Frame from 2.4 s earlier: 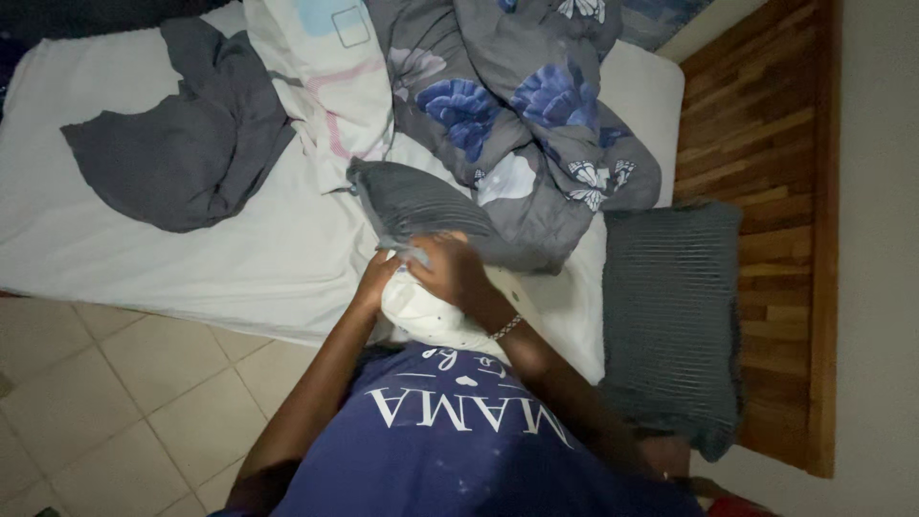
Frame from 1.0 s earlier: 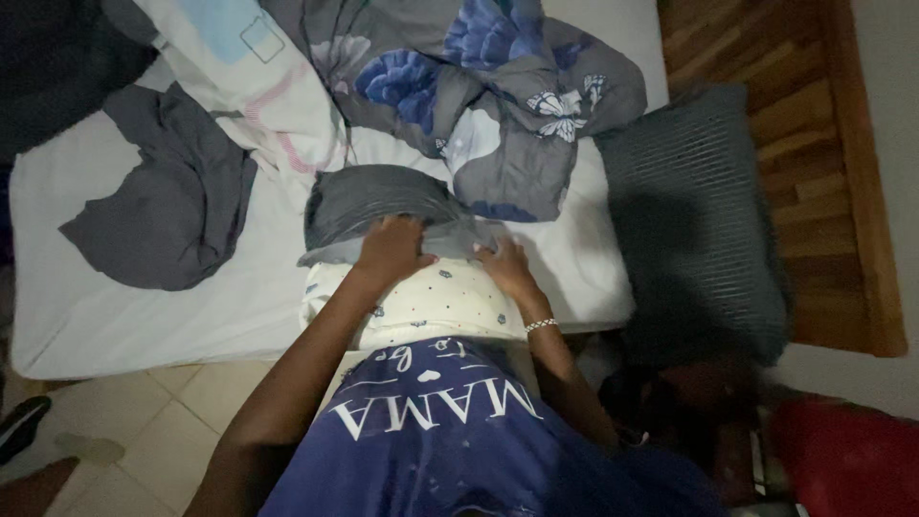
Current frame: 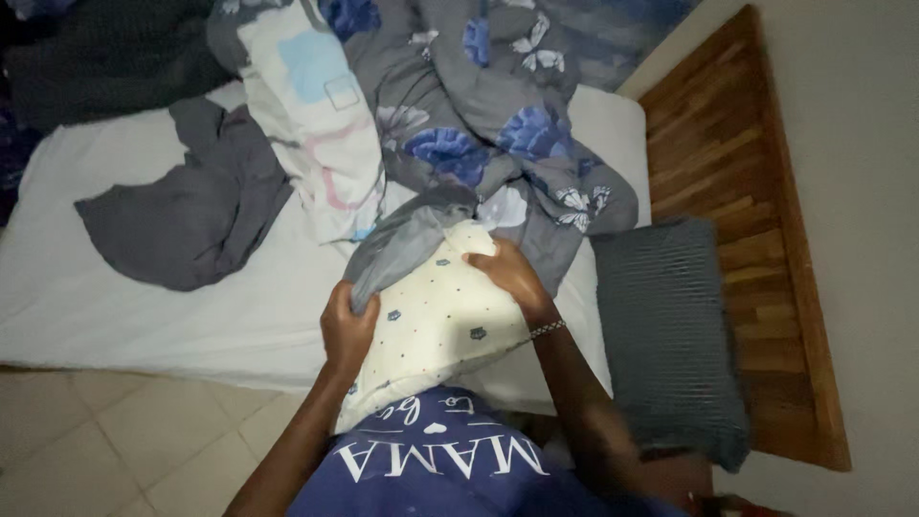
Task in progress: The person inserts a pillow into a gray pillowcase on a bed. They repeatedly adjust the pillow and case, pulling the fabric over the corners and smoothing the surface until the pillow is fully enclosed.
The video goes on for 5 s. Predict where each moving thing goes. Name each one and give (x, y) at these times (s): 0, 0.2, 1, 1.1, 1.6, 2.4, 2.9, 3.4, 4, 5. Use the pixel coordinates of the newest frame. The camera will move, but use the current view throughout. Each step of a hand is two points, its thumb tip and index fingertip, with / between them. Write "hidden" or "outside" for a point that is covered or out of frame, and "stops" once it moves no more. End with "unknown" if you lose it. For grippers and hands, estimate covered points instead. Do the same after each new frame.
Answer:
cream pillow with crown print: (431, 319) (413, 331) (443, 342) (443, 344) (433, 352) (440, 347) (412, 337) (409, 342) (399, 353) (422, 365)
gray ribbed pillowcase: (402, 241) (380, 232) (387, 243) (390, 240) (388, 232) (381, 245) (387, 238) (378, 240) (364, 247) (395, 255)
left hand: (374, 294)/(357, 288) (349, 332)/(336, 328) (392, 343)/(398, 336) (389, 311)/(398, 311) (399, 293)/(405, 288) (405, 324)/(406, 313) (381, 305)/(364, 308) (373, 314)/(345, 308) (371, 320)/(313, 310) (382, 314)/(379, 305)
right hand: (464, 253)/(465, 248) (428, 270)/(435, 251) (424, 301)/(434, 262) (424, 300)/(432, 260) (408, 297)/(417, 281) (425, 313)/(431, 279) (391, 370)/(385, 320) (440, 314)/(440, 305) (415, 313)/(413, 309) (417, 318)/(406, 303)

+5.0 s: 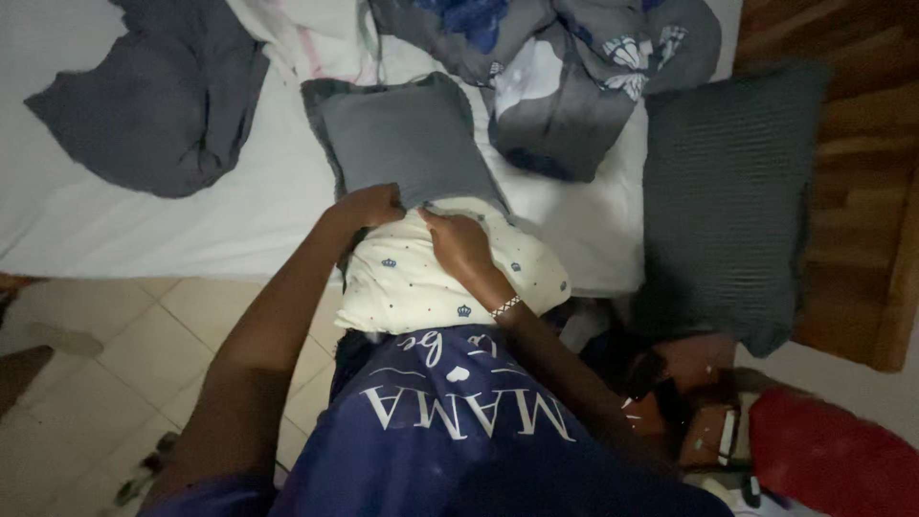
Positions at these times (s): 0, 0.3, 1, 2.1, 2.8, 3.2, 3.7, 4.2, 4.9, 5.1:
cream pillow with crown print: (442, 276) (447, 278) (472, 275) (444, 267) (442, 267) (425, 255) (423, 255) (425, 264) (419, 265) (415, 266)
gray ribbed pillowcase: (405, 146) (420, 138) (429, 140) (442, 129) (460, 131) (435, 147) (407, 147) (389, 145) (372, 142) (368, 147)
left hand: (396, 218)/(392, 207) (403, 184)/(415, 167) (487, 216)/(474, 216) (498, 184)/(503, 177) (491, 202)/(493, 191) (359, 206)/(352, 195) (337, 214)/(336, 205) (371, 196)/(367, 192) (391, 229)/(381, 224) (359, 235)/(360, 221)
right hand: (432, 228)/(419, 211) (429, 223)/(412, 209) (413, 240)/(408, 239) (480, 236)/(491, 202) (488, 232)/(503, 214) (505, 230)/(515, 212) (512, 228)/(523, 218) (401, 225)/(409, 196) (419, 235)/(424, 229) (415, 233)/(424, 225)

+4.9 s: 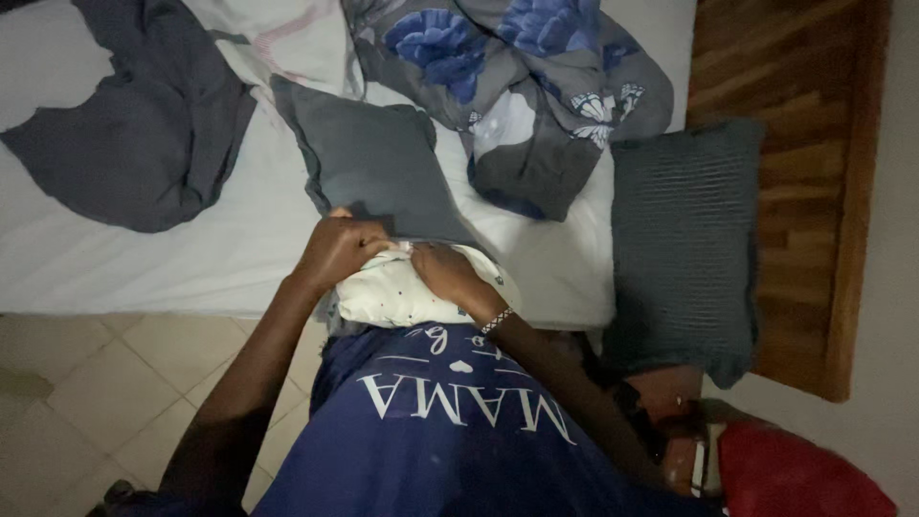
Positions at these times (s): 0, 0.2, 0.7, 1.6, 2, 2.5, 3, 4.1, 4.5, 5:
cream pillow with crown print: (416, 287) (413, 287) (407, 281) (403, 269) (395, 277) (410, 277) (416, 270) (422, 272) (417, 269) (415, 258)
left hand: (392, 250)/(382, 246) (361, 256)/(362, 243) (340, 258)/(331, 246) (347, 237)/(337, 237) (366, 227)/(359, 215) (371, 227)/(369, 218) (357, 233)/(352, 234) (356, 242)/(354, 240) (332, 237)/(333, 227) (322, 238)/(309, 240)
right hand: (416, 258)/(419, 254) (413, 256)/(420, 250) (413, 251)/(428, 229) (404, 216)/(397, 207) (385, 218)/(380, 208) (402, 213)/(397, 206) (483, 222)/(486, 221) (493, 249)/(497, 242) (491, 262)/(490, 262) (484, 261)/(481, 262)

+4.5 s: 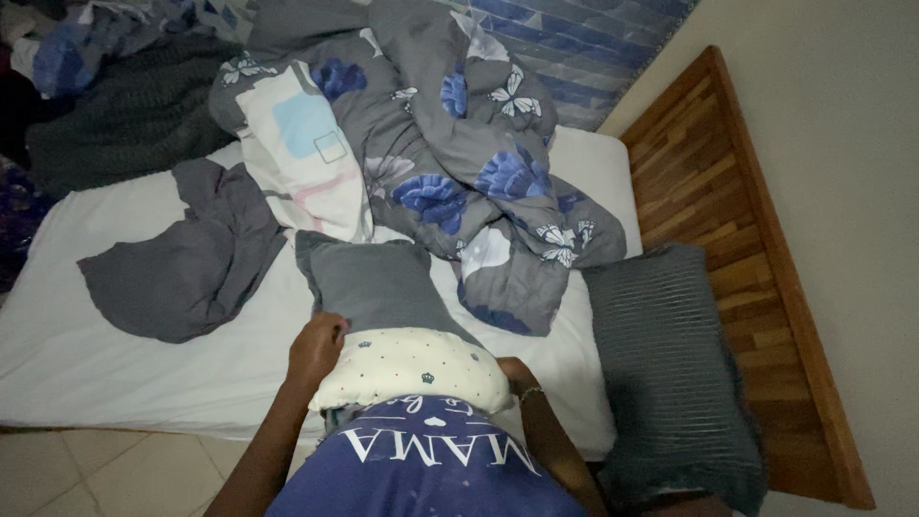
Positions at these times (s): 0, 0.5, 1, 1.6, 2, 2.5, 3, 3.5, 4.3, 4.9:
cream pillow with crown print: (412, 368) (411, 360) (409, 321) (413, 324) (390, 331) (425, 320) (442, 325) (425, 324) (411, 336) (400, 350)
gray ribbed pillowcase: (376, 287) (375, 283) (377, 325) (386, 380) (368, 387) (375, 365) (373, 336) (366, 327) (360, 326) (349, 306)
left hand: (340, 333)/(341, 325) (329, 341)/(316, 346) (311, 295)/(315, 294) (308, 326)/(319, 336) (294, 328)/(298, 320) (315, 303)/(315, 276) (389, 286)/(378, 261) (360, 282)/(345, 276) (374, 255)/(359, 247) (363, 271)/(349, 272)
right hand: (481, 364)/(480, 366) (474, 361)/(471, 363) (478, 329)/(475, 328) (500, 331)/(499, 326) (494, 337)/(494, 329) (502, 365)/(499, 355) (512, 342)/(506, 323) (395, 261)/(399, 208) (382, 291)/(375, 266) (357, 307)/(352, 275)

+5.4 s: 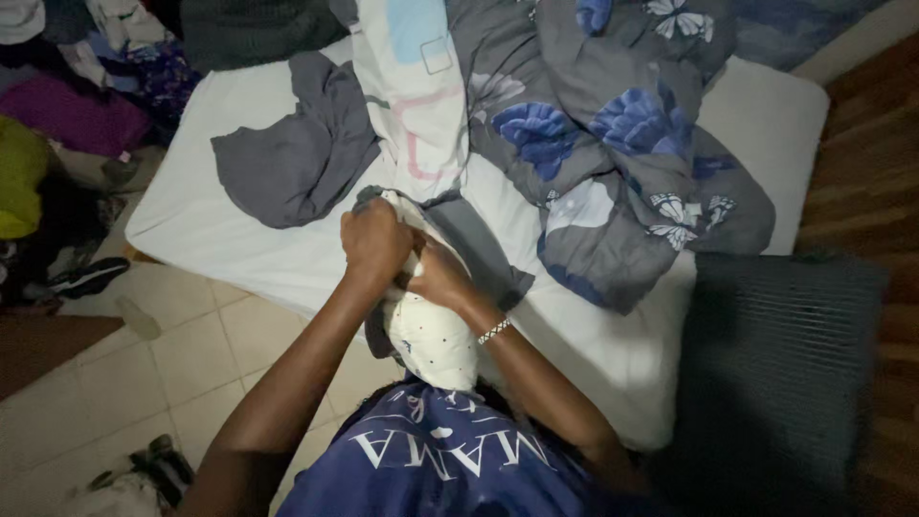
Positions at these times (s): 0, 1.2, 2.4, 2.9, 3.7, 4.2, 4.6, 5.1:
cream pillow with crown print: (431, 316) (421, 301) (419, 325) (422, 318) (439, 323) (490, 339) (502, 346) (515, 334)
gray ribbed pillowcase: (452, 251) (377, 244) (373, 261) (393, 245) (470, 251) (540, 308) (554, 316) (568, 311)
left hand: (410, 234)/(388, 222) (398, 253)/(401, 238) (413, 261)/(416, 247) (426, 314)/(365, 272) (450, 293)/(442, 270) (502, 314)/(515, 285) (526, 307)/(531, 288) (529, 314)/(543, 279)
right hand: (397, 280)/(404, 236) (431, 197)/(431, 185) (406, 233)/(382, 219) (429, 215)/(417, 204) (555, 277)/(540, 232) (596, 336)/(593, 305) (539, 362)/(568, 309) (561, 333)/(586, 314)

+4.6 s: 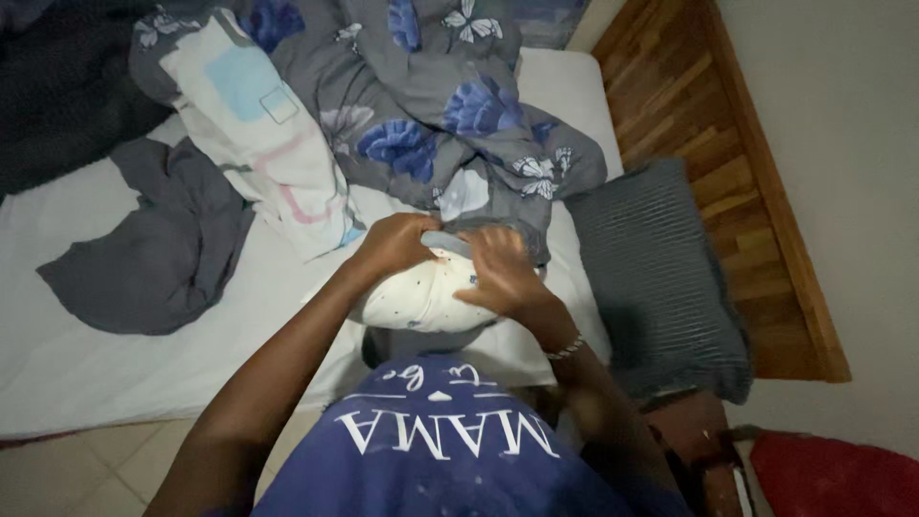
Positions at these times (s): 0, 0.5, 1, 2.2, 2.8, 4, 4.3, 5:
cream pillow with crown print: (428, 292) (434, 277) (460, 267) (485, 257) (487, 255) (484, 256) (482, 248) (519, 250)
gray ribbed pillowcase: (459, 247) (469, 238) (482, 236) (495, 234) (494, 231) (483, 231) (491, 221) (494, 232)
left hand: (435, 252)/(433, 234) (438, 254)/(439, 222) (433, 270)/(444, 217) (465, 250)/(462, 219) (450, 229)/(447, 200) (446, 226)/(450, 234) (442, 235)/(430, 229) (472, 222)/(472, 213)
right hand: (462, 289)/(466, 234) (471, 259)/(482, 231) (509, 264)/(518, 230) (515, 230)/(515, 221) (500, 247)/(507, 238) (483, 242)/(484, 232) (486, 239)/(487, 227) (484, 231)/(482, 225)

